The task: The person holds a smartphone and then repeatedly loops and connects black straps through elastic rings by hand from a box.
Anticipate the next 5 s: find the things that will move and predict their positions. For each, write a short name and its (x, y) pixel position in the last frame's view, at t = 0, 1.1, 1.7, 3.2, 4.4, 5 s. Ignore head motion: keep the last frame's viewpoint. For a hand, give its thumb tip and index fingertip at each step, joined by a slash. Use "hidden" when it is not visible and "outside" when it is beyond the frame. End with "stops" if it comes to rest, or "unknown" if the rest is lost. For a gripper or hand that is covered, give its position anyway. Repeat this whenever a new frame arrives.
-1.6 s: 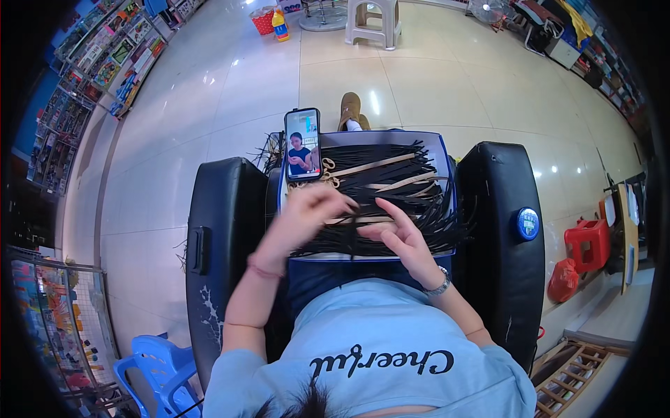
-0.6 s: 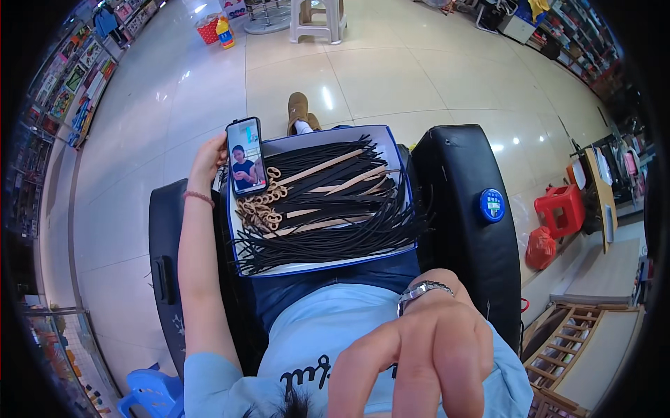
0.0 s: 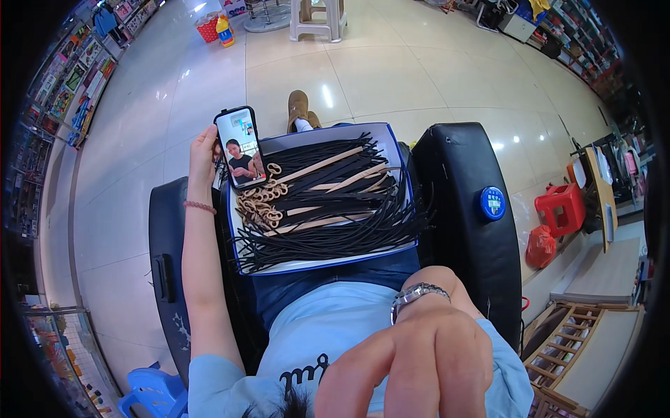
smartphone: (241, 147) (237, 148) (238, 150) (190, 196) (232, 239) (225, 244)
left hand: (212, 126)/(220, 131) (208, 128)/(218, 131) (208, 130)/(217, 134) (166, 172)/(170, 182) (219, 213)/(216, 215) (333, 215)/(333, 208)
right hand: (485, 411)/outside (491, 407)/outside (477, 410)/outside (504, 386)/outside (374, 209)/(372, 203) (352, 211)/(354, 208)

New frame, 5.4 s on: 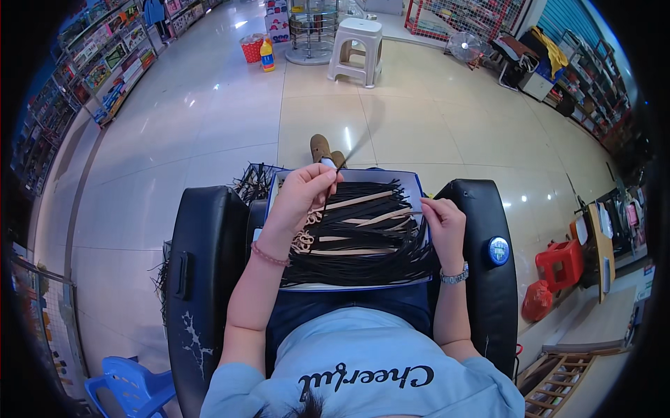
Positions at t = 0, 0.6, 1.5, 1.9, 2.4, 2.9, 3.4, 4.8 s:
thin black cord: (337, 172) (347, 182) (367, 201) (366, 194) (369, 191) (369, 197) (341, 179) (360, 201)
left hand: (332, 172)/(338, 179) (340, 175)/(347, 177) (356, 200)/(356, 197) (360, 188)/(358, 195) (359, 190)/(359, 192) (367, 201)/(368, 204) (337, 170)/(338, 169) (358, 201)/(359, 203)
right hand: (420, 207)/(421, 201) (356, 216)/(347, 211) (378, 204)/(379, 199) (369, 197)/(371, 198) (378, 193)/(377, 193) (374, 190)/(369, 189) (356, 236)/(345, 241) (367, 198)/(361, 193)

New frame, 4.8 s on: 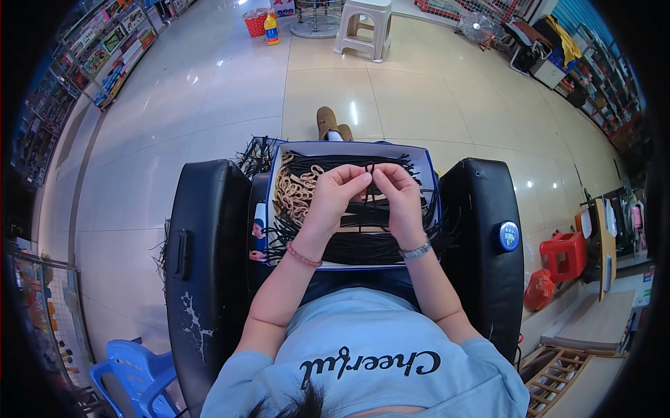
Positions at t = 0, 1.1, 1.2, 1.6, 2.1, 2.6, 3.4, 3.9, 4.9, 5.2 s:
thin black cord: (371, 176) (349, 167) (352, 165) (366, 171) (382, 177) (319, 174) (317, 182) (367, 201) (369, 195) (369, 195)
flat black and tan strap: hidden hidden hidden hidden hidden hidden (362, 186) (376, 199) (367, 196) (368, 195)
left hand: (368, 175)/(369, 177) (349, 147)/(357, 147) (353, 158)/(360, 159) (381, 175)/(383, 178) (377, 182)/(378, 185) (313, 172)/(321, 177) (315, 186)/(323, 190) (362, 201)/(367, 203) (366, 199)/(369, 196) (364, 198)/(369, 197)
right hand: (378, 172)/(372, 168) (346, 253)/(330, 260) (360, 232)/(344, 229) (386, 172)/(371, 158) (381, 180)/(381, 158) (363, 189)/(362, 181) (368, 185)/(370, 182) (389, 198)/(380, 191) (377, 214)/(369, 197) (375, 213)/(367, 202)

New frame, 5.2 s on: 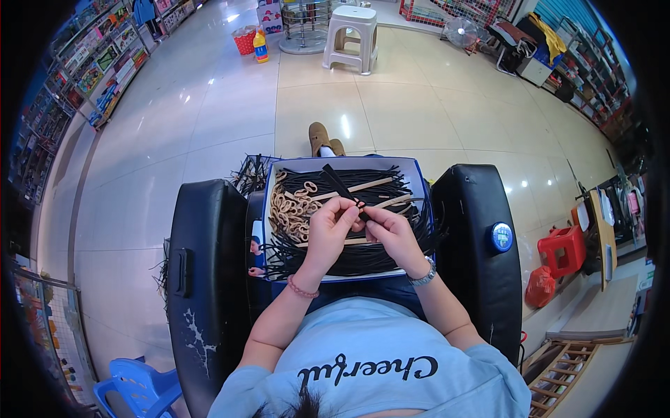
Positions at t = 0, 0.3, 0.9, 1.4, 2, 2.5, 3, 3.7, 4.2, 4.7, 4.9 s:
thin black cord: (360, 206) (365, 207) (358, 197) (360, 201) (365, 205) (372, 211) (392, 225) (381, 240) (382, 241) (362, 230) (357, 232)
flat black and tan strap: (359, 206) (363, 205) (365, 203) (379, 195) (366, 204) (372, 213) (390, 230) (381, 241) (380, 239) (363, 224) (359, 224)
thin black cord: hidden hidden hidden hidden hidden hidden hidden hidden (329, 135) (358, 220) (354, 225)
left hand: (356, 209)/(360, 208) (359, 207)/(362, 208) (352, 197)/(357, 198) (357, 207)/(358, 202) (363, 208)/(363, 206) (356, 209)/(359, 195) (322, 176)/(324, 168) (332, 177)/(334, 173) (329, 143)/(331, 144) (351, 224)/(352, 221) (348, 231)/(347, 227)
right hand: (367, 222)/(359, 212) (374, 213)/(370, 210) (365, 213)/(370, 205) (389, 202)/(388, 198) (372, 210)/(371, 204) (375, 214)/(372, 208) (396, 228)/(392, 223) (386, 238)/(382, 233) (385, 237)/(382, 232) (367, 226)/(365, 221) (363, 228)/(360, 220)

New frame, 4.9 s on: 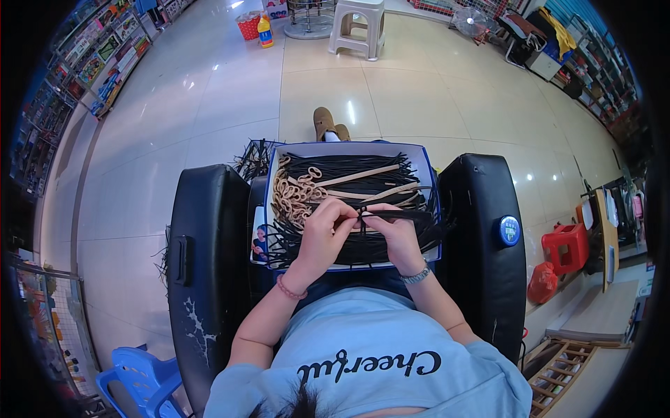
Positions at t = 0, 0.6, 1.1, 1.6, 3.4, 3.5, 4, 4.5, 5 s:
thin black cord: (362, 222) (362, 222) (383, 217) (385, 220) (383, 222) (383, 222) (377, 217) (371, 219) hidden
flat black and tan strap: (364, 213) (364, 214) (382, 211) (384, 209) (383, 203) (382, 203) (380, 204) (373, 208) (373, 208)
thin black cord: (359, 214) (365, 221) (385, 208) (388, 207) (393, 198) (392, 199) (391, 204) (386, 211) (385, 212)
tan elastic ring: hidden hidden hidden (325, 166) (385, 188) (383, 189) (380, 194) (371, 204) (370, 206)
left hand: (353, 220)/(352, 217) (355, 223)/(352, 220) (327, 175)/(324, 169) (324, 166)/(322, 163) (390, 250)/(387, 251) (388, 248)/(386, 251) (371, 230)/(368, 245) (365, 214)/(357, 229) (364, 210)/(354, 224)
right hand: (368, 217)/(365, 209) (368, 219)/(366, 211) (388, 209)/(387, 201) (390, 209)/(387, 202) (383, 197)/(381, 191) (383, 199)/(380, 191) (381, 203)/(378, 190) (375, 213)/(374, 197) (373, 215)/(372, 199)

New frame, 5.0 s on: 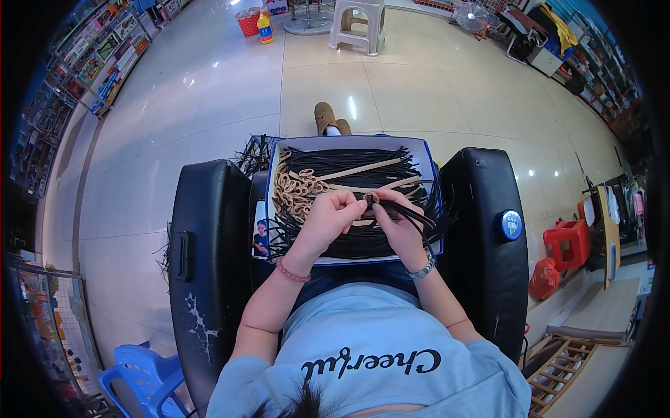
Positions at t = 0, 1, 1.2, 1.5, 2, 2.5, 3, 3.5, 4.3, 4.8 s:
thin black cord: hidden hidden hidden hidden hidden (387, 224) (372, 206) (389, 199) (378, 190) (378, 203)
flat black and tan strap: (375, 201) (375, 202) (377, 201) (384, 210) (374, 213) (370, 212) (387, 200) (389, 191) (379, 183) (383, 194)
thin black cord: (387, 205) (386, 206) (388, 207) (381, 211) (369, 216) (357, 221) (395, 199) (396, 189) (391, 188) (392, 195)
tan elastic ring: (372, 199) (369, 196) (371, 195) (369, 199) (364, 206) (373, 200) (391, 189) (392, 182) (380, 174) (382, 187)
left hand: (366, 203)/(356, 216) (371, 197)/(365, 210) (372, 199)/(370, 209) (369, 206)/(367, 210) (355, 208)/(354, 207) (365, 208)/(371, 193) (364, 228)/(365, 222) (415, 408)/(411, 387) (377, 201)/(370, 194) (372, 213)/(370, 208)
right hand: (375, 207)/(374, 192) (375, 206)/(375, 191) (377, 205)/(377, 190) (381, 204)/(378, 192) (376, 215)/(372, 201) (378, 210)/(372, 198) (391, 194)/(389, 183) (393, 191)/(390, 180) (381, 186)/(381, 169) (385, 196)/(384, 179)

